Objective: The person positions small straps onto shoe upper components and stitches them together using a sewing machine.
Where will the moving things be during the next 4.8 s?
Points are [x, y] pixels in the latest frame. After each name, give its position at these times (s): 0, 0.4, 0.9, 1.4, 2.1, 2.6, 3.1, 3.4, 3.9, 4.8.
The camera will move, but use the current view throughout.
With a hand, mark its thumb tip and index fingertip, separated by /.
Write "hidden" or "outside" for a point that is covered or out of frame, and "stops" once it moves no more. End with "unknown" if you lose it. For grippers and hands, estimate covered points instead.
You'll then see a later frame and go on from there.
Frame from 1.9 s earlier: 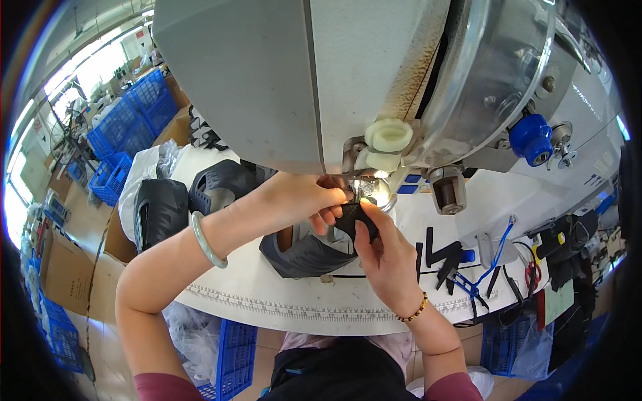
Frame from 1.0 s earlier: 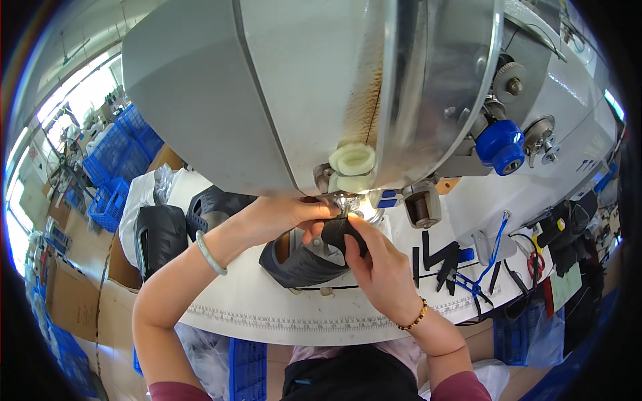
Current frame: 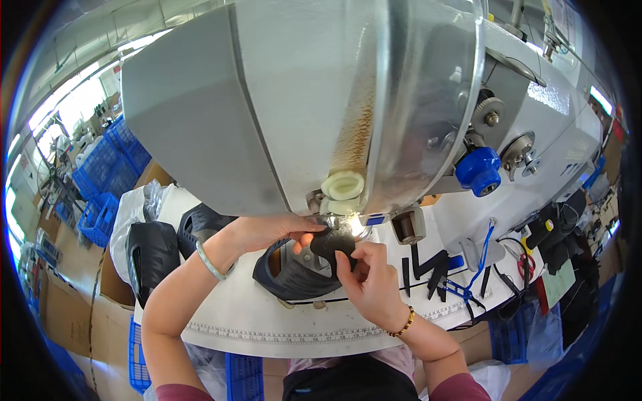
black shoe upper: [298, 273] [298, 271] [293, 274] [213, 303] [203, 304] [216, 307] [213, 339] [167, 325] [153, 261] [158, 265]
black shoe upper: [202, 226] [202, 226] [202, 226] [202, 226] [202, 226] [202, 226] [202, 226] [202, 226] [202, 226] [275, 296]
small black strap: [327, 230] [316, 223] [310, 217] hidden hidden [248, 313] [265, 383] [211, 376] hidden hidden
left hand: [321, 224]/[316, 233] [314, 211]/[316, 223] [306, 222]/[310, 223] [186, 286]/[173, 276] [227, 308]/[229, 295] [242, 311]/[243, 299] [212, 340]/[250, 336] [157, 336]/[145, 313] [133, 286]/[129, 281] [263, 256]/[249, 275]
right hand: [337, 260]/[357, 256] [332, 262]/[351, 257] [323, 273]/[339, 265] [240, 303]/[248, 297] [246, 323]/[224, 323] [270, 320]/[246, 335] [284, 385]/[270, 383] [233, 375]/[216, 369] [187, 321]/[175, 311] [297, 302]/[295, 304]

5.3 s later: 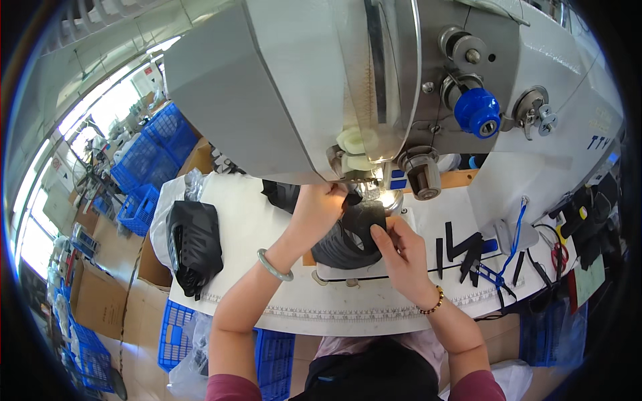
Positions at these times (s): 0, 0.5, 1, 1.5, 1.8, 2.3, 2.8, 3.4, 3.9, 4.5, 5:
small black strap: [439, 258] [434, 256] [428, 254] [417, 280] [410, 269] [406, 270] [403, 275] [397, 280] [391, 280] [386, 275] [339, 234]
left hand: [343, 188]/[343, 198] [325, 218]/[314, 206] [348, 272]/[349, 265] [402, 275]/[416, 260] [402, 275]/[413, 264] [395, 275]/[402, 263] [392, 278]/[396, 274] [380, 280]/[384, 280] [374, 280]/[379, 282] [369, 277]/[375, 278] [327, 241]/[331, 244]
right hand: [374, 231]/[379, 241] [421, 241]/[426, 236] [437, 267]/[444, 264] [420, 281]/[422, 274] [415, 277]/[419, 269] [408, 276]/[413, 265] [414, 282]/[421, 259] [402, 292]/[400, 268] [397, 292]/[397, 272] [396, 283]/[409, 255] [386, 255]/[391, 236]

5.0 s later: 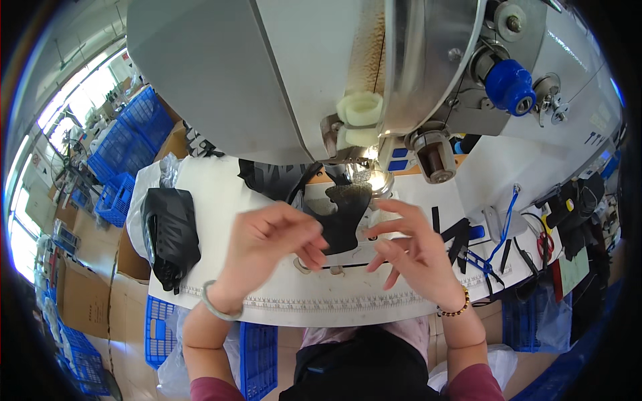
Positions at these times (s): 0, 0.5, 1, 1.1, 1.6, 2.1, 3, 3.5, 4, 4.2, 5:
black shoe upper: [336, 216] [326, 237] [325, 234] [324, 234] [319, 230] [322, 228] [324, 225] [322, 228] [310, 236] [244, 272] [197, 265]
small black strap: [327, 223] [348, 193] [350, 190] [349, 191] [352, 188] [350, 187] [348, 184] [337, 181] [328, 177] [313, 192] [263, 245]
left hand: [314, 230]/[318, 233] [337, 189]/[336, 197] [337, 183]/[334, 196] [337, 186]/[333, 197] [340, 186]/[340, 186] [338, 180]/[330, 197] [334, 175]/[328, 192] [326, 171]/[327, 180] [317, 194]/[317, 197] [251, 266]/[254, 256] [227, 273]/[229, 261]
right hand: [379, 245]/[383, 224] [360, 219]/[371, 209] [360, 229]/[363, 195] [359, 230]/[360, 195] [360, 228]/[362, 193] [359, 225]/[363, 192] [359, 221]/[377, 212] [365, 220]/[382, 212] [342, 243]/[361, 233] [274, 253]/[277, 221] [214, 255]/[211, 245]

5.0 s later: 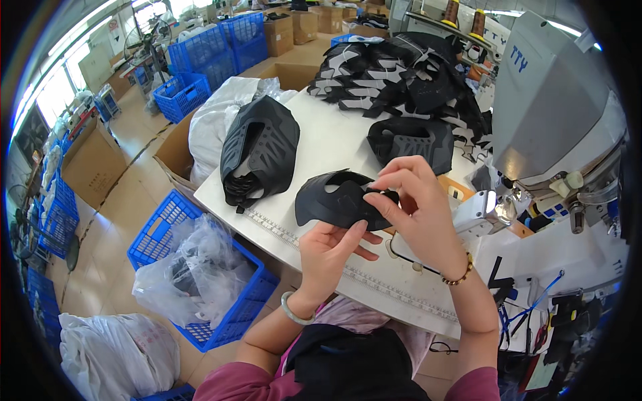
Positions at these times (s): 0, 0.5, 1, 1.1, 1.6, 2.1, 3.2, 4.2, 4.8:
black shoe upper: [339, 200] [350, 210] [343, 215] [341, 214] [264, 190] [270, 146] [298, 153] stops
black shoe upper: [409, 143] [409, 143] [409, 143] [409, 143] [409, 143] [409, 143] [402, 163] [397, 143] [474, 226]
stack of black shoe uppers: [409, 150] [409, 150] [409, 150] [409, 150] [409, 150] [409, 150] [385, 166] [389, 155] [389, 155]
small black strap: [412, 216] [370, 231] hidden hidden hidden hidden hidden hidden hidden
left hand: [361, 224]/[365, 214] [358, 227]/[363, 219] [358, 238]/[368, 234] [356, 243]/[365, 240] [224, 201]/[234, 177] [230, 147]/[231, 144] [391, 205]/[375, 185] [361, 116]/[349, 133] [463, 213]/[449, 226]
right hand: [372, 201]/[375, 190] [386, 249]/[371, 248] [379, 245]/[394, 211] [375, 264]/[381, 242] [307, 275]/[291, 254] [279, 226]/[265, 213] [404, 240]/[405, 229] [400, 246]/[402, 231] [464, 251]/[457, 256]

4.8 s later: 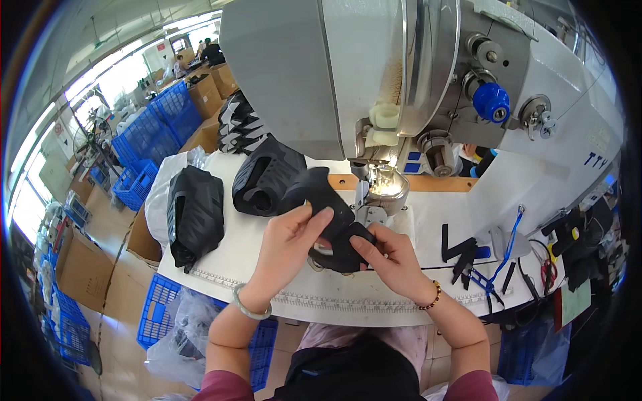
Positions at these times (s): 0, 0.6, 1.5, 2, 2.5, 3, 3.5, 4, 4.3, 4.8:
black shoe upper: [326, 223] [359, 217] [347, 213] stops
small black strap: [444, 241] [444, 241] [422, 242] [402, 263] [394, 254] [389, 254] [385, 255] [382, 253] [380, 253] [349, 200]
left hand: [328, 211]/[322, 228] [353, 177]/[359, 172] [340, 220]/[339, 214] [381, 254]/[397, 244] [385, 257]/[393, 243] [381, 255]/[385, 243] [380, 257]/[379, 254] [365, 253]/[367, 252] [363, 256]/[366, 255] [332, 206]/[335, 211]
right hand: [355, 245]/[357, 251] [381, 214]/[374, 219] [426, 243]/[428, 241] [405, 268]/[406, 264] [399, 259]/[402, 252] [390, 258]/[399, 249] [400, 259]/[404, 240] [387, 266]/[390, 244] [391, 260]/[402, 240] [377, 240]/[378, 203]

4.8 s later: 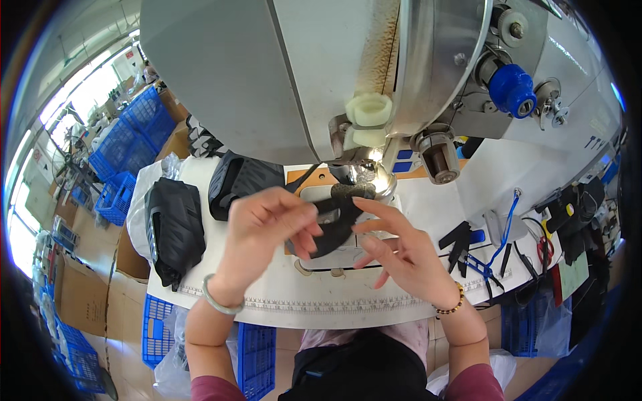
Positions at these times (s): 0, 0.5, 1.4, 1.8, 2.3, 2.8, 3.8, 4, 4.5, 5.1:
black shoe upper: [329, 223] [320, 225] [330, 228] [328, 228] [327, 227] [325, 225] [324, 230] [324, 230] [324, 230] [252, 281]
small black strap: [329, 205] [326, 174] [355, 191] [358, 188] [357, 188] [352, 186] [344, 184] [347, 185] [341, 184] hidden
left hand: [311, 213]/[315, 216] [306, 178]/[311, 186] [343, 186]/[340, 193] [348, 185]/[341, 188] [347, 188]/[345, 189] [339, 184]/[340, 185] [335, 179]/[331, 191] [340, 181]/[338, 188] [328, 173]/[328, 188] [242, 285]/[247, 255]
right hand: [366, 244]/[363, 201] [363, 214]/[349, 197] [356, 223]/[367, 201] [357, 225]/[365, 195] [357, 225]/[365, 194] [355, 223]/[363, 191] [364, 212]/[384, 211] [365, 215]/[386, 213] [365, 212]/[382, 212] [275, 275]/[264, 256]

